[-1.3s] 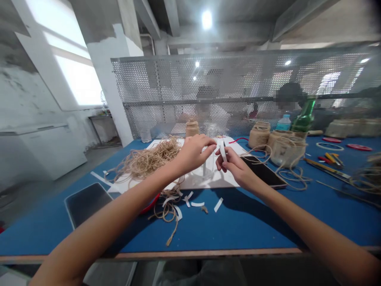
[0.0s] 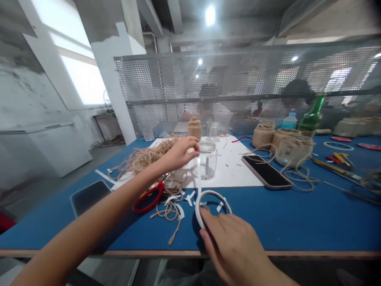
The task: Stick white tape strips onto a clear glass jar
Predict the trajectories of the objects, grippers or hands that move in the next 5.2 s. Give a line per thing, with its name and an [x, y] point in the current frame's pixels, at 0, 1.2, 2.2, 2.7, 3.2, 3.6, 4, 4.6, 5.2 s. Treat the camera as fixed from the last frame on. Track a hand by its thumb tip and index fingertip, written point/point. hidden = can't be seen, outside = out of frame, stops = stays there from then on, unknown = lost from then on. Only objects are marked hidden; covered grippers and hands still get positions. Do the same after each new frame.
clear glass jar: [207, 160] [206, 161] [204, 139] [200, 140] [202, 141] [205, 137] [205, 141] [200, 142] [194, 137]
roll of white tape: [213, 212] [204, 208] [234, 172] [244, 164] [247, 162] [246, 162] [229, 159] [222, 160] [217, 167]
left hand: [198, 153]/[198, 154] [201, 154]/[198, 150] [193, 127]/[193, 129] [192, 129]/[190, 133] [191, 128]/[191, 131] [194, 125]/[193, 128] [196, 128]/[195, 130] [191, 128]/[190, 131] [185, 124]/[183, 126]
right hand: [207, 232]/[199, 209] [189, 223]/[186, 204] [229, 180]/[228, 177] [241, 172]/[239, 170] [240, 168]/[239, 166] [238, 162]/[237, 165] [225, 161]/[221, 163] [215, 153]/[213, 166] [218, 151]/[214, 165]

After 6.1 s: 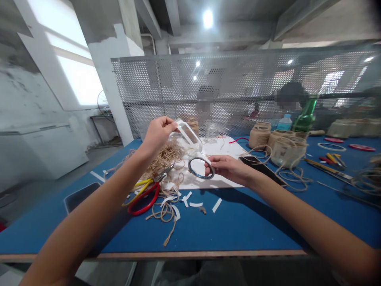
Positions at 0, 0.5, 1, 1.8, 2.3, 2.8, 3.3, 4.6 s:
clear glass jar: [186, 137] [191, 143] [191, 145] [196, 147] [200, 148] [190, 143] [191, 158] [192, 162]
roll of white tape: [201, 168] [203, 178] [202, 174] [207, 173] [210, 171] [218, 164] [227, 151] [215, 162]
left hand: [178, 125]/[178, 128] [182, 128]/[181, 132] [181, 129]/[181, 133] [186, 133]/[186, 136] [189, 139]/[190, 141] [176, 133]/[176, 136] [190, 148]/[190, 149] [191, 139]/[193, 138]
right hand: [212, 164]/[208, 167] [207, 160]/[209, 173] [205, 167]/[207, 172] [208, 167]/[208, 173] [212, 164]/[215, 171] [221, 158]/[220, 162] [227, 153]/[221, 146] [213, 159]/[205, 152]

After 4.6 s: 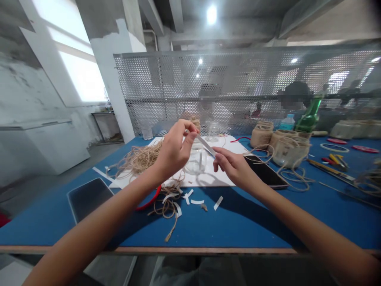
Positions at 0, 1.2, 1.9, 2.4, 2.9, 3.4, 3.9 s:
clear glass jar: [196, 159] [200, 155] [201, 156] [198, 157] [199, 136] [200, 133] [204, 136]
roll of white tape: [219, 160] [201, 197] [201, 198] [208, 194] [221, 176] [221, 166] [221, 163]
left hand: [197, 135]/[198, 135] [197, 149]/[196, 148] [199, 150]/[199, 146] [197, 144]/[197, 146] [193, 124]/[193, 126] [190, 120]/[191, 123] [193, 124]/[194, 126]
right hand: [218, 156]/[209, 150] [184, 219]/[177, 191] [187, 218]/[178, 190] [199, 209]/[192, 180] [219, 170]/[214, 183] [217, 164]/[213, 171] [218, 162]/[213, 164]

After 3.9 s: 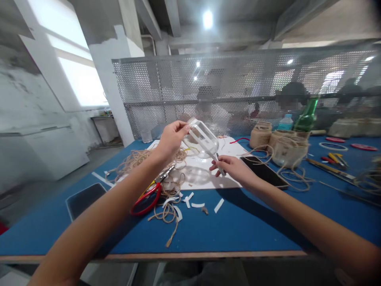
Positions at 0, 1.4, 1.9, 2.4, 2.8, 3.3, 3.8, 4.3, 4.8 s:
clear glass jar: [202, 139] [199, 144] [201, 145] [201, 144] [198, 144] [195, 146] [198, 148] [196, 152] [196, 162]
roll of white tape: [220, 165] [210, 168] [210, 170] [213, 168] [213, 166] [218, 162] [218, 164] [224, 159] [225, 152]
left hand: [191, 127]/[192, 129] [190, 133]/[190, 135] [193, 136]/[194, 136] [190, 138]/[192, 138] [183, 136]/[183, 137] [182, 136]/[181, 137] [184, 139]/[183, 141] [185, 139]/[187, 140] [197, 152]/[201, 147]
right hand: [217, 164]/[212, 167] [211, 160]/[208, 167] [210, 166]/[208, 170] [212, 160]/[214, 167] [217, 161]/[217, 164] [211, 153]/[216, 161] [215, 154]/[218, 162] [220, 153]/[224, 158] [228, 144]/[224, 147]

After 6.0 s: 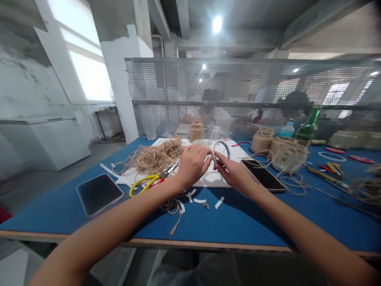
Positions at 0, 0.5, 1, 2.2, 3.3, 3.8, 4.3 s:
roll of white tape: [221, 153] [221, 152] [210, 170] [212, 179] [215, 165] [212, 161] [213, 160]
left hand: [212, 158]/[211, 156] [213, 155]/[212, 149] [207, 160]/[211, 154] [212, 167]/[216, 164] [205, 152]/[210, 153] [202, 159]/[204, 154] [201, 159]/[202, 158]
right hand: [217, 166]/[211, 153] [215, 166]/[210, 153] [259, 159]/[259, 165] [262, 152]/[261, 155] [209, 178]/[206, 174] [214, 179]/[209, 179] [218, 179]/[210, 176]

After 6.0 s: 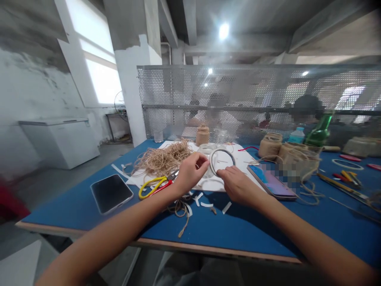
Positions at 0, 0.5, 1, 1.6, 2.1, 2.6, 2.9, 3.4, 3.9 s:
clear glass jar: [207, 155] [207, 155] [207, 155] [204, 159] [207, 160] [212, 162] stops
roll of white tape: [223, 163] [216, 168] [204, 175] [184, 169] [182, 169] hidden hidden hidden hidden
left hand: [208, 163]/[207, 164] [198, 148]/[198, 149] [201, 148]/[200, 150] [196, 146]/[198, 145] [196, 149]/[198, 146] [209, 158]/[205, 161] [212, 160]/[207, 165] stops
right hand: [226, 180]/[218, 179] [219, 183]/[212, 176] [206, 200]/[194, 184] [202, 150]/[205, 156] [210, 148]/[212, 158] [216, 155]/[221, 164] [217, 157]/[219, 166] [215, 160]/[217, 165] [218, 164]/[217, 166]

